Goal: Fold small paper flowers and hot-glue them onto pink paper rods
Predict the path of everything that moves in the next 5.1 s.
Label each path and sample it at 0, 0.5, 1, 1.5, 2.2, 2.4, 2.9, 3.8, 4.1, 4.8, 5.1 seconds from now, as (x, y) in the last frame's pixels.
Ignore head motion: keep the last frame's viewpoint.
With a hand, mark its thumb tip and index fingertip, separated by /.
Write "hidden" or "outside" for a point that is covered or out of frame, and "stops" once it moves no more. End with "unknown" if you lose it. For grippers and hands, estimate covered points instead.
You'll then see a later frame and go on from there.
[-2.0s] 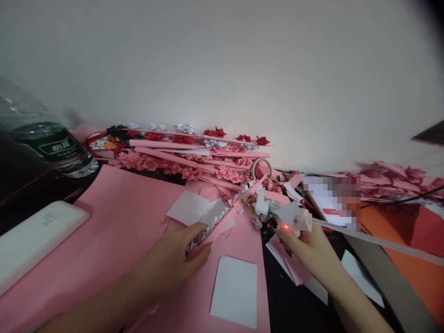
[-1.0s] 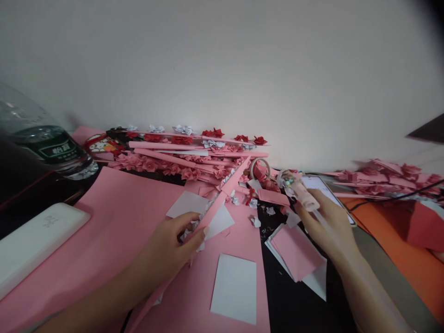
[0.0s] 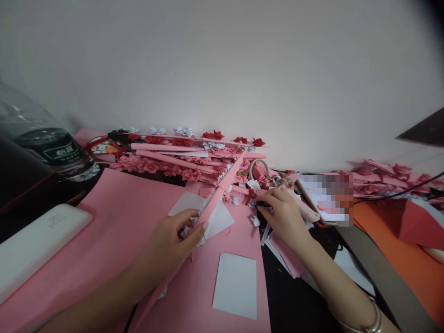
pink paper rod with white flowers: (200, 223) (201, 224) (210, 229) (218, 234) (216, 235) (215, 235) (216, 235) (215, 235) (215, 235) (206, 231) (201, 228)
small white paper flower: (253, 202) (257, 205) (249, 210) (246, 210) (243, 212) (243, 213) (242, 213) (242, 211) (241, 212) (236, 199) (229, 187)
right hand: (260, 204)/(255, 201) (267, 205)/(263, 206) (263, 212)/(257, 217) (256, 213)/(256, 222) (253, 217)/(249, 221) (253, 217)/(249, 222) (253, 218)/(246, 222) (252, 218)/(246, 222) (251, 217)/(246, 222) (287, 202)/(286, 209) (295, 207)/(297, 193)

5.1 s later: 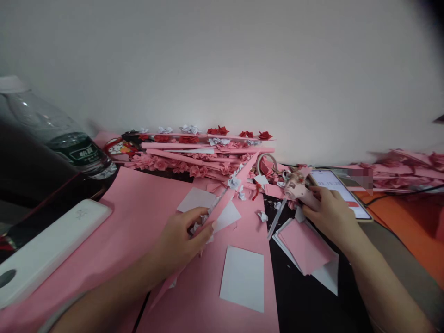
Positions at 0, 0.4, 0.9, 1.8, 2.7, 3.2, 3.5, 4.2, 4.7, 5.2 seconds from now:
pink paper rod with white flowers: (207, 222) (204, 220) (192, 205) (215, 224) (224, 229) (203, 215) (227, 232) (176, 204) (192, 203) (205, 212)
pink hot glue gun: (301, 191) (302, 189) (338, 179) (303, 200) (303, 200) (303, 200) (303, 200) (303, 200) (303, 200) (294, 194)
small white paper flower: (234, 182) (227, 174) (203, 154) (243, 180) (248, 193) (228, 169) (256, 197) (187, 149) (201, 151) (219, 166)
left hand: (214, 224)/(210, 233) (213, 218)/(212, 217) (198, 204)/(208, 204) (217, 227)/(228, 233) (219, 237)/(232, 247) (207, 214)/(220, 224) (221, 239)/(233, 251) (183, 193)/(194, 194) (200, 201)/(204, 204) (214, 213)/(213, 215)
right hand: (307, 203)/(309, 188) (305, 200)/(308, 188) (322, 190)/(319, 192) (283, 211)/(287, 181) (258, 227)/(263, 192) (275, 211)/(275, 225) (263, 217)/(264, 197) (272, 244)/(271, 271) (301, 267)/(280, 268) (302, 201)/(303, 183)

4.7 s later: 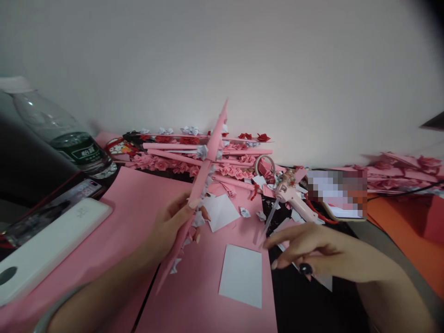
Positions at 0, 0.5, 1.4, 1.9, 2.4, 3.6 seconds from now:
pink paper rod with white flowers: (193, 202) (206, 210) (209, 214) (208, 213) (211, 213) (220, 211)
pink hot glue gun: (293, 196) (291, 194) (346, 176) (348, 179) (352, 179) (281, 199)
small white paper flower: (203, 152) (219, 166) (225, 172) (224, 171) (223, 170) (220, 169)
left hand: (201, 200)/(204, 203) (214, 211)/(213, 213) (216, 212)/(213, 217) (217, 214)/(216, 215) (220, 213)/(218, 219) (225, 219)/(234, 206)
right hand: (297, 262)/(277, 264) (298, 201)/(299, 184) (326, 190)/(330, 202) (326, 188)/(335, 202) (331, 184)/(336, 195) (281, 206)/(269, 208)

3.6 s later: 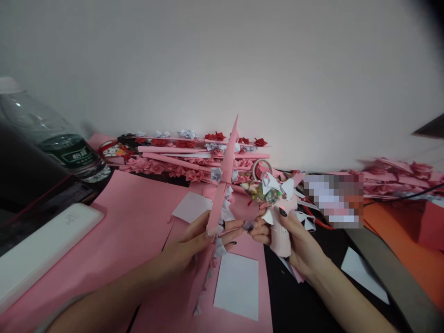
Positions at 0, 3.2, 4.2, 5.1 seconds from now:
pink paper rod with white flowers: (215, 218) (197, 206) stops
pink hot glue gun: (277, 205) (316, 185) (341, 178) (332, 178)
small white paper flower: (216, 175) (190, 163) stops
left hand: (220, 227)/(230, 213) (207, 208)/(210, 197) stops
right hand: (278, 213)/(266, 215) (301, 197)/(304, 191) (330, 189)/(329, 178) (311, 188)/(311, 180)

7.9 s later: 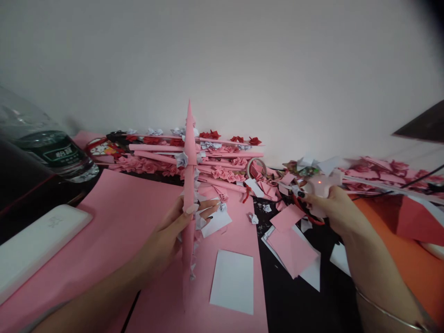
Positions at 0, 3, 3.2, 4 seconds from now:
pink paper rod with white flowers: (189, 203) (183, 238) stops
pink hot glue gun: (316, 180) (365, 180) (365, 180) (355, 182)
small white paper flower: (181, 160) (220, 217) stops
small pink paper flower: hidden (160, 180) (166, 185) (201, 207)
left hand: (198, 206)/(204, 195) (159, 180)/(163, 176) (163, 189)/(165, 183) (194, 209)/(202, 206)
right hand: (301, 193)/(307, 196) (331, 191)/(334, 196) (330, 192)/(336, 198) (325, 194)/(333, 201)

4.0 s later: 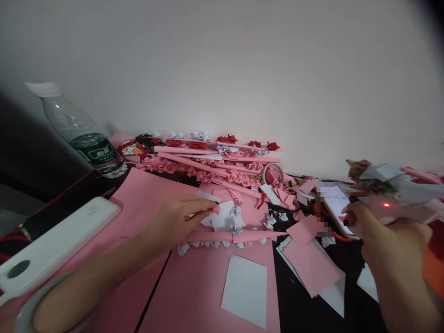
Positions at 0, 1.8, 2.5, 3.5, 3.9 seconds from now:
pink paper rod with white flowers: (201, 238) (205, 236) (213, 224) stops
pink hot glue gun: (386, 196) (339, 204) (293, 232) (279, 231) (275, 233)
small white paper flower: (237, 221) (237, 221) (229, 208) stops
small pink paper flower: (216, 209) (232, 217) hidden hidden hidden
left hand: (210, 210)/(218, 209) (217, 239)/(221, 225) (217, 226)/(221, 219) stops
right hand: (349, 207)/(359, 216) (322, 212)/(327, 219) (283, 241)/(283, 249) (270, 237)/(280, 252) (269, 239)/(279, 254)

